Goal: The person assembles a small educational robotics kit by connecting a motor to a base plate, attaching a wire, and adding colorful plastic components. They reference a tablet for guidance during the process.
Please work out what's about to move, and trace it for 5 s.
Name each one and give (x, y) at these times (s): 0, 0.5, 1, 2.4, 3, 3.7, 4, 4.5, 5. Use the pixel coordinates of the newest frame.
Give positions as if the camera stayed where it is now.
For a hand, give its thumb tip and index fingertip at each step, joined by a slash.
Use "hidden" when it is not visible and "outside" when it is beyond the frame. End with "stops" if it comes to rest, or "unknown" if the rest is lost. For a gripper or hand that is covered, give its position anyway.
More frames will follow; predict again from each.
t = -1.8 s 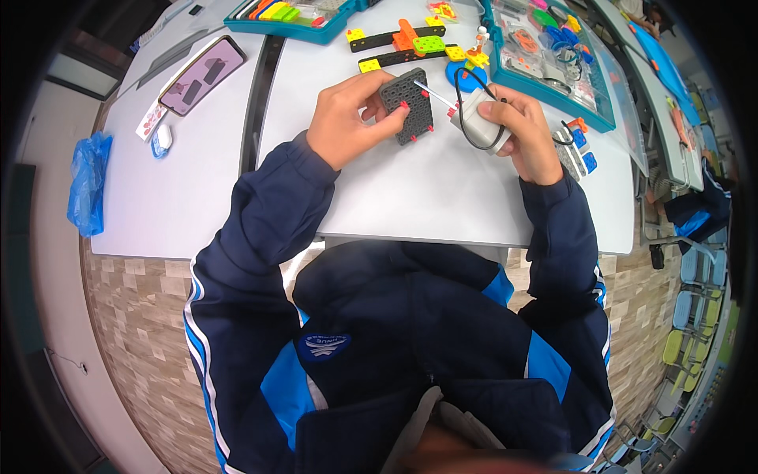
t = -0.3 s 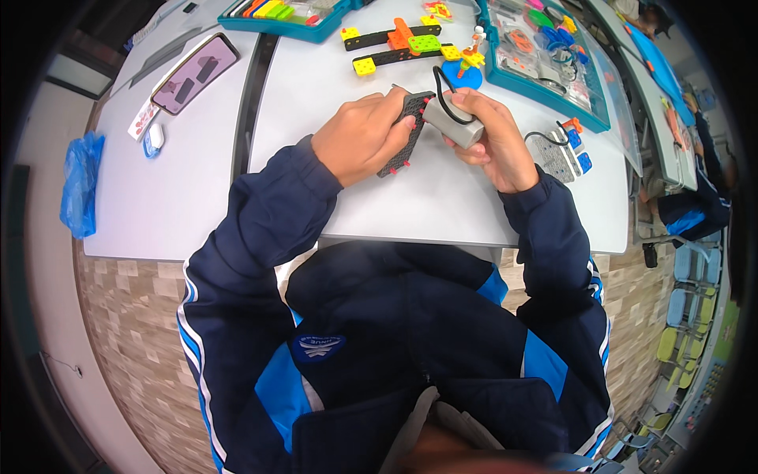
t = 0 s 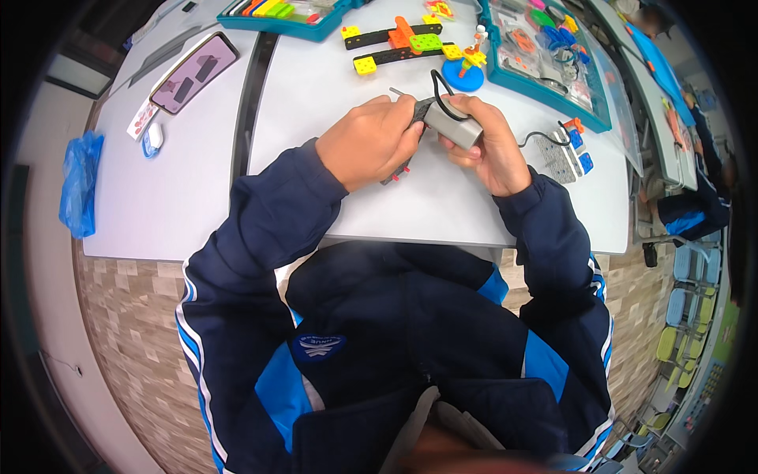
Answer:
black perforated base plate: (415, 118) (425, 100) (376, 78) (405, 100) stops
gray motor with axle and black cable: (452, 124) (463, 114) (360, 98) (369, 127) stops
left hand: (417, 128)/(411, 117) (392, 107)/(417, 84) (348, 89)/(380, 77) (187, 74)/(178, 49) (185, 77)/(183, 56) (186, 80)/(182, 57) (185, 82)/(183, 57) stops
right hand: (458, 95)/(438, 108) (461, 104)/(450, 85) (477, 128)/(477, 128) (404, 150)/(417, 133) stops

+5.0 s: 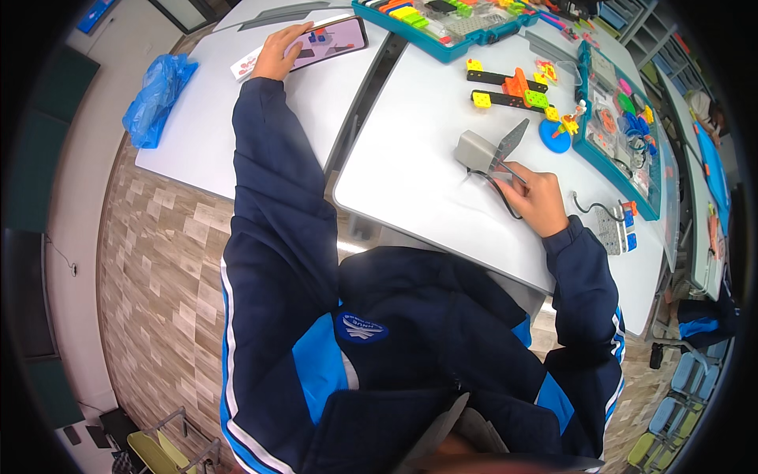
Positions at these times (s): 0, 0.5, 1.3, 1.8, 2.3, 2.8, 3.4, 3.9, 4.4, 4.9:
motor assembly with white, blue and orange plates: (617, 228) (617, 228) (617, 228) (617, 228) (608, 219) (587, 231) (578, 242) (559, 202) (547, 184) (545, 187)
small blue plate with red pins: hidden hidden hidden hidden hidden hidden (594, 226) (557, 175) hidden hidden
left hand: (300, 44)/(310, 23) (300, 40)/(309, 24) (361, 41)/(364, 13) (455, 176)/(484, 132) (451, 164)/(473, 134) (450, 160)/(471, 132) (461, 167)/(482, 141) (480, 168)/(488, 147) stops
right hand: (495, 185)/(502, 170) (495, 185)/(502, 170) (505, 178)/(506, 165) (626, 229)/(643, 229) (600, 236)/(622, 228) (591, 251)/(604, 243) (590, 255)/(595, 239) (583, 209)/(575, 182) (571, 179)/(564, 165) (566, 169)/(559, 160)

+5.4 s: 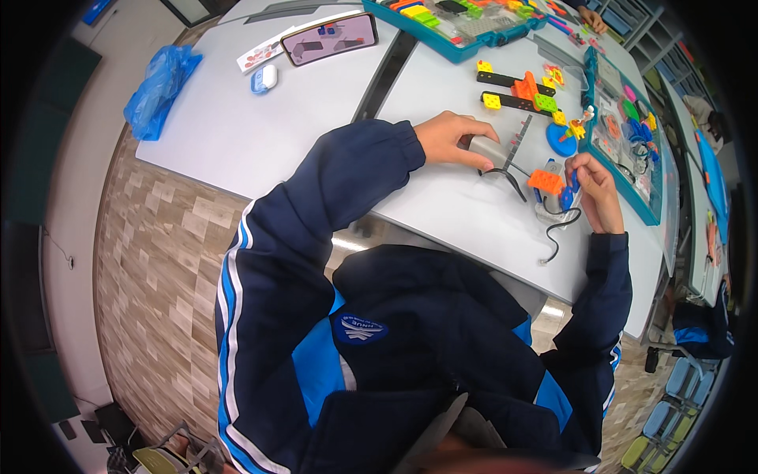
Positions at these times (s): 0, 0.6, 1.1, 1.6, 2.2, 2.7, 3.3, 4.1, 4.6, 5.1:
black perforated base plate: (518, 143) (495, 119) (474, 105) (489, 107) stops
gray motor with axle and black cable: (488, 152) (468, 129) (449, 115) (457, 120) stops
motor assembly with white, blue and orange plates: (554, 190) (554, 174) (549, 172) (560, 173) (544, 190) (539, 210) (542, 213) (542, 207) stops
left hand: (488, 170)/(496, 150) (465, 141)/(475, 118) (443, 125)/(455, 101) (527, 202)/(557, 127) (531, 151)/(554, 186) (549, 171)/(550, 224) (546, 172)/(553, 176) (319, 47)/(322, 18) (325, 43)/(323, 16) (329, 43)/(322, 17)
right hand: (579, 169)/(573, 169) (584, 160)/(572, 150) (578, 184)/(573, 152) (578, 200)/(583, 185) (564, 218)/(577, 205) (561, 206)/(559, 192) (563, 198)/(562, 186) (563, 196)/(559, 183) unknown

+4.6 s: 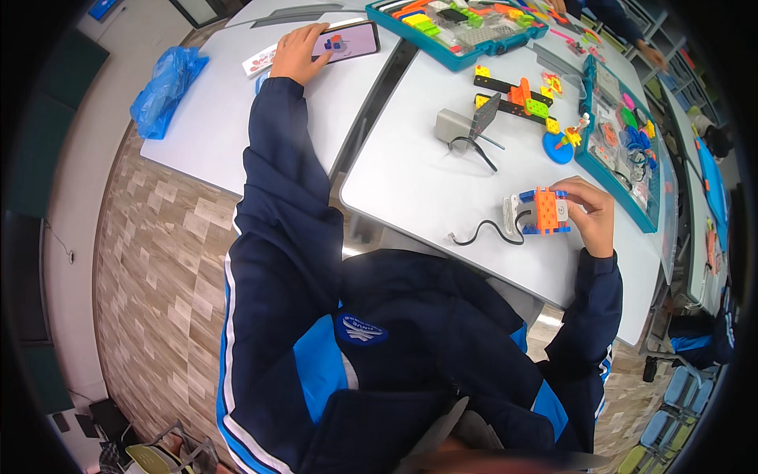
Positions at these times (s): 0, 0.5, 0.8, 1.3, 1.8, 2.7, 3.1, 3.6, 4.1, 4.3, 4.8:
motor assembly with white, blue and orange plates: (538, 212) (539, 211) (538, 210) (539, 208) (534, 214) (514, 211) (509, 222) (502, 229) (497, 237) stops
small blue plate with red pins: (558, 193) (559, 193) (559, 191) (559, 183) (554, 187) (592, 187) (575, 198) (551, 212) (550, 227) stops
left hand: (329, 50)/(327, 24) (333, 50)/(326, 24) (335, 49)/(325, 20) (548, 177)/(566, 150) (540, 161)/(550, 176) (533, 161)/(543, 197) (530, 156)/(536, 195) (538, 174)/(539, 203) (536, 193)/(539, 213) (532, 195)/(535, 212) (530, 200)/(534, 219)

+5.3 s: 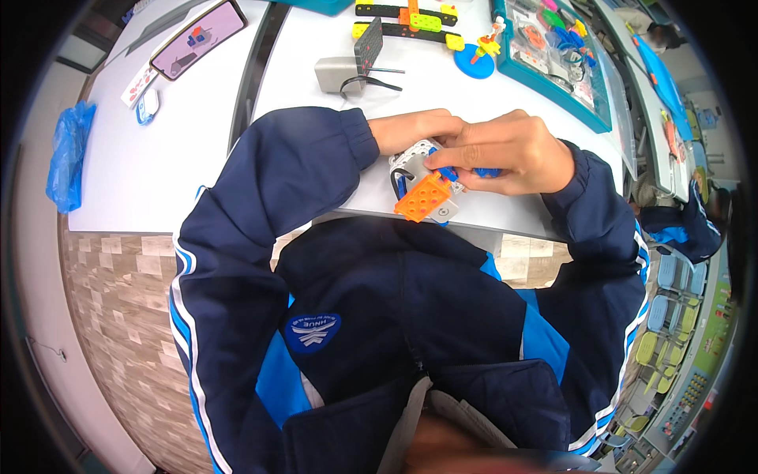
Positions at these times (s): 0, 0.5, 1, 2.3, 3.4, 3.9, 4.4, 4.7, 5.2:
motor assembly with white, blue and orange plates: (426, 186) (427, 185) (480, 153) (465, 165) (450, 177) (439, 180) stops
small blue plate with red pins: (487, 172) (488, 162) (537, 146) (513, 164) (514, 191) (511, 187) (504, 194) (500, 193) (533, 153)
left hand: (455, 136)/(463, 153) (457, 131)/(463, 153) (466, 107)/(478, 129) (462, 143)/(484, 129) (451, 144)/(487, 154) (447, 144)/(477, 165) (450, 161)/(477, 173) (448, 166)/(477, 170) (446, 142)/(487, 172)
right hand: (464, 170)/(436, 165) (468, 169)/(436, 160) (506, 148)/(485, 126) (499, 134)/(491, 117) (487, 192)/(481, 167) (473, 198)/(478, 185) (468, 202)/(475, 189) (464, 203)/(474, 189) (527, 120)/(516, 133)

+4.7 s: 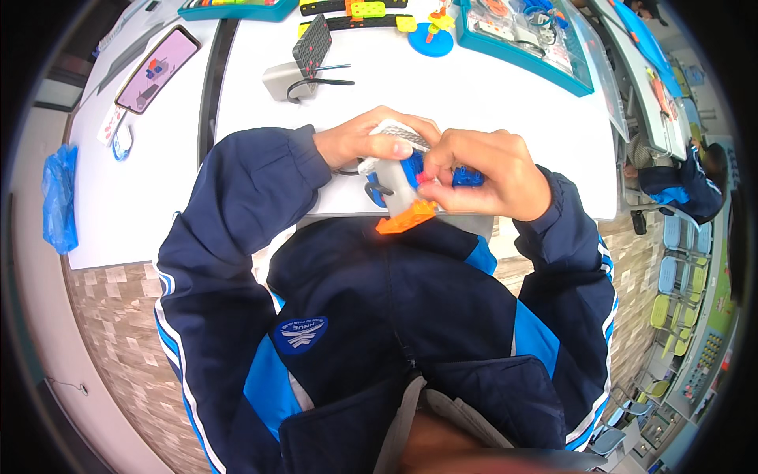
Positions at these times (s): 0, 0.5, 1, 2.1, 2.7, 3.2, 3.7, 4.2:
motor assembly with white, blue and orange plates: (398, 178) (397, 173) (391, 134) (398, 140) (404, 142) (408, 146) (410, 151) (412, 143)
small blue plate with red pins: (467, 177) (500, 128) (463, 100) (466, 123) (448, 129) (448, 128) (443, 132) (447, 119)
left hand: (402, 157)/(444, 154) (392, 133)/(453, 155) (358, 80)/(436, 102) (374, 95)/(434, 101) (385, 103)/(433, 100) (394, 107)/(431, 105) (396, 127)/(431, 107) (399, 120)/(437, 95)
right hand: (428, 192)/(436, 176) (487, 92)/(480, 108) (472, 119)/(463, 91) (473, 134)/(471, 111) (468, 144)/(459, 123) (465, 144)/(457, 123) (457, 149)/(451, 126) (467, 131)/(455, 92)

